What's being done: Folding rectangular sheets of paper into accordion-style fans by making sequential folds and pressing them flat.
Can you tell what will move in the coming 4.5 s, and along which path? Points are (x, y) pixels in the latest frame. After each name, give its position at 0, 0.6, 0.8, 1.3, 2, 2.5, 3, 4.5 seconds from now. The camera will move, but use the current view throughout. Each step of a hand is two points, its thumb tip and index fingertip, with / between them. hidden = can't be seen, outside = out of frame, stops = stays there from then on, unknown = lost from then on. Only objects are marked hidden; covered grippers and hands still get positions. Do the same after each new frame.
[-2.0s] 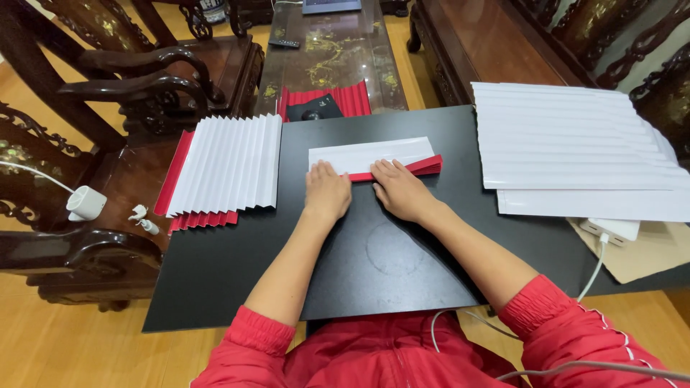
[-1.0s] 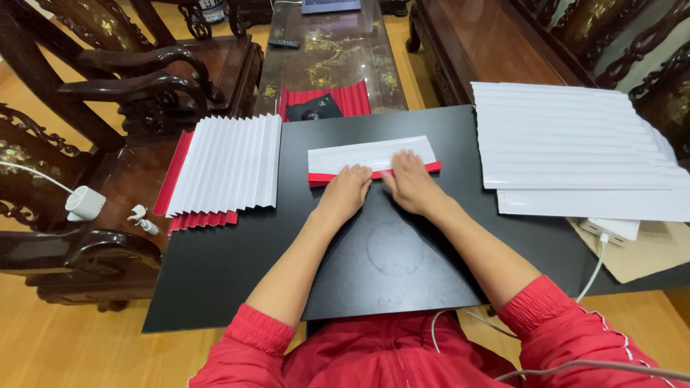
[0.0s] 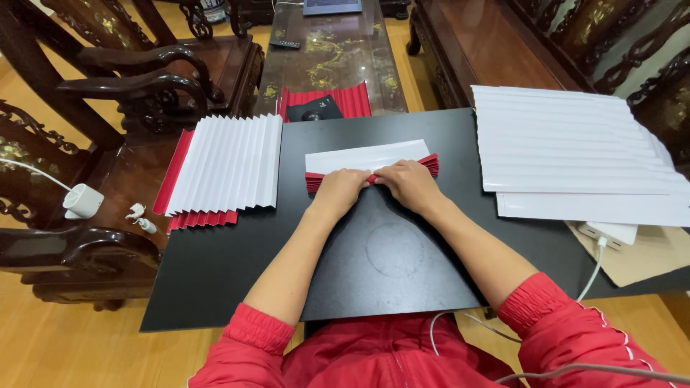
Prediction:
red and white pleated paper sheet: (371, 166) (380, 166) (376, 164) (372, 165) (382, 154) (375, 159) (367, 159) (360, 139)
left hand: (367, 183)/(372, 176) (366, 183)/(372, 170) (365, 176)/(364, 171) (362, 172)/(365, 165) (329, 155)/(330, 156) (373, 183)/(375, 152) (354, 166)/(354, 170) (378, 156)/(376, 165)
right hand: (376, 179)/(375, 174) (389, 168)/(385, 168) (384, 168)/(380, 166) (377, 176)/(374, 174) (395, 162)/(389, 156) (379, 173)/(375, 170) (402, 156)/(395, 152) (379, 160)/(372, 146)

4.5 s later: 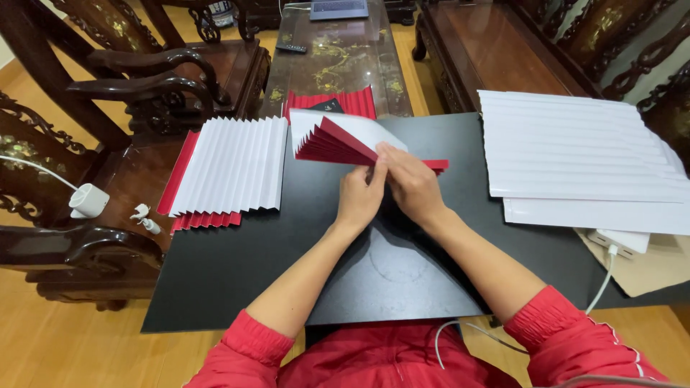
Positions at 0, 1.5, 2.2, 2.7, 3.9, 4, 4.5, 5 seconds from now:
red and white pleated paper sheet: (364, 144) (374, 165) stops
left hand: (383, 162)/(381, 171) (358, 190)/(351, 182) (355, 181)/(350, 180) (368, 183)/(365, 185) (363, 187)/(328, 172) (361, 186)/(319, 174) (372, 187)/(370, 169) (372, 186)/(367, 170)
right hand: (384, 165)/(376, 151) (395, 181)/(396, 178) (397, 174)/(397, 174) (379, 184)/(377, 169) (377, 190)/(376, 167) (377, 190)/(377, 167) (377, 190)/(376, 169) (402, 173)/(426, 163)

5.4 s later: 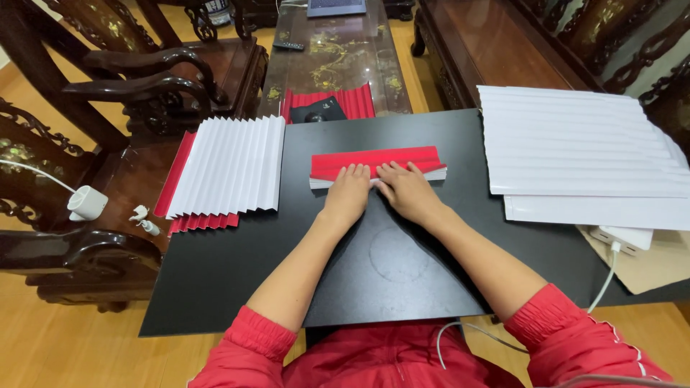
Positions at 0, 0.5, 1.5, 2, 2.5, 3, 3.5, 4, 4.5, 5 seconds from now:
red and white pleated paper sheet: (375, 166) (375, 168) (372, 168) (374, 169) (376, 162) (382, 155) (374, 162) (360, 153) (370, 163) (379, 159)
left hand: (372, 182)/(366, 167) (360, 184)/(365, 180) (370, 189)/(373, 170) (368, 180)/(370, 182) (351, 171)/(356, 165) (313, 156)/(317, 153) (367, 173)/(370, 168) (353, 164)/(355, 163) (365, 175)/(367, 173) (334, 165)/(337, 166)
right hand: (378, 184)/(375, 168) (382, 186)/(381, 173) (382, 183)/(378, 176) (384, 183)/(378, 177) (392, 175)/(385, 169) (401, 169)/(392, 161) (388, 177)/(379, 169) (429, 152)/(413, 146) (374, 179)/(366, 168) (394, 170)/(387, 165)

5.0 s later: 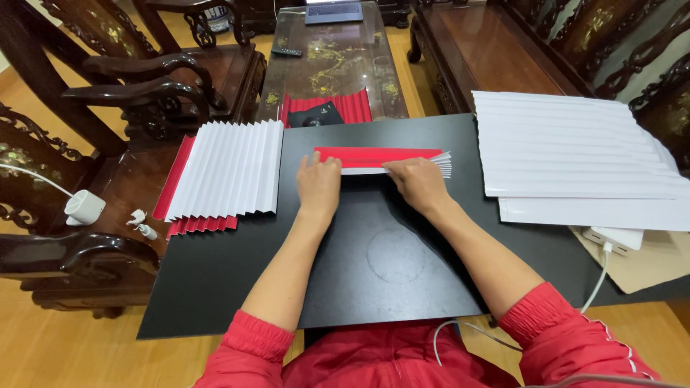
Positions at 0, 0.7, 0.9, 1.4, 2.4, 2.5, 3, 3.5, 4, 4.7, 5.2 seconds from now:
red and white pleated paper sheet: (377, 162) (369, 164) (363, 163) (350, 161) (368, 150) (364, 152) (362, 127) (368, 172) (370, 173) (369, 172) (368, 168)
left hand: (332, 168)/(336, 169) (362, 176)/(363, 171) (355, 170)/(355, 171) (344, 170)/(346, 170) (388, 162)/(376, 171) (377, 157)/(371, 174) (352, 145)/(352, 130) (370, 177)/(369, 176) (359, 191)/(355, 184) (352, 184)/(350, 185) (369, 183)/(367, 178)
right hand: (392, 172)/(385, 168) (382, 178)/(377, 176) (396, 173)/(390, 167) (407, 152)/(399, 135) (382, 165)/(380, 168) (377, 169)/(375, 167) (362, 189)/(357, 180) (385, 178)/(378, 171) (388, 184)/(387, 179) (396, 176)/(391, 179) (373, 189)/(368, 172)

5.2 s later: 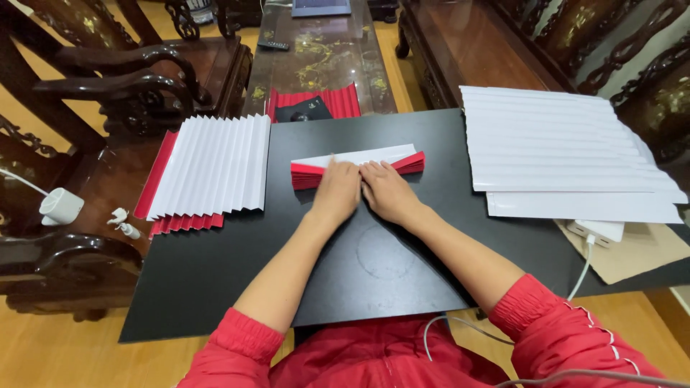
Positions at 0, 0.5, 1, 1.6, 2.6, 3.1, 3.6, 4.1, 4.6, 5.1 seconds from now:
red and white pleated paper sheet: (358, 164) (358, 163) (359, 165) (359, 165) (366, 169) (365, 166) (364, 163) (372, 156) (367, 162) (349, 156)
left hand: (359, 179)/(358, 174) (343, 168)/(332, 157) (319, 158)/(317, 138) (360, 179)/(361, 168) (362, 187)/(365, 166) (359, 172)/(357, 169) (350, 169)/(352, 172) (320, 157)/(323, 163) (367, 180)/(365, 142) (337, 160)/(338, 168)
right hand: (364, 185)/(358, 168) (365, 184)/(359, 168) (364, 185)/(359, 169) (379, 172)/(401, 157) (373, 168)/(371, 168) (366, 173)/(365, 166) (374, 167)/(368, 166) (391, 159)/(385, 155) (374, 165)/(370, 163) (407, 149)/(393, 147)

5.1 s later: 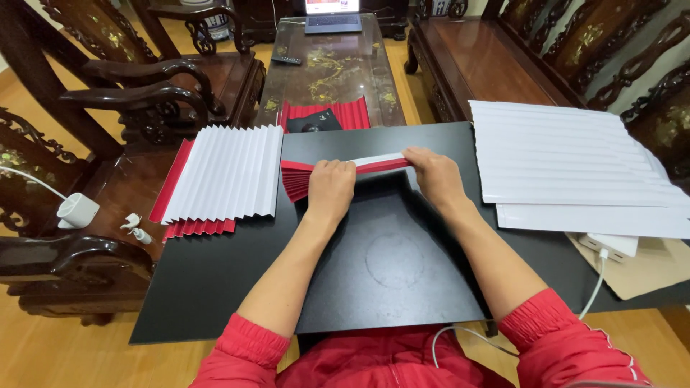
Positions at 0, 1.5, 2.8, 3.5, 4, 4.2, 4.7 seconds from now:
red and white pleated paper sheet: (358, 166) (370, 144) (367, 179) stops
left hand: (346, 170)/(346, 178) (362, 140)/(315, 160) (360, 189)/(359, 183) (359, 188)/(355, 187) (357, 185)/(353, 188) (358, 183)/(353, 187) (363, 191)/(369, 179)
right hand: (415, 160)/(401, 158) (394, 161)/(387, 151) (383, 185)/(383, 181) (386, 187)/(389, 188) (389, 186)/(388, 189) (385, 184)/(377, 184) (380, 197)/(371, 175)

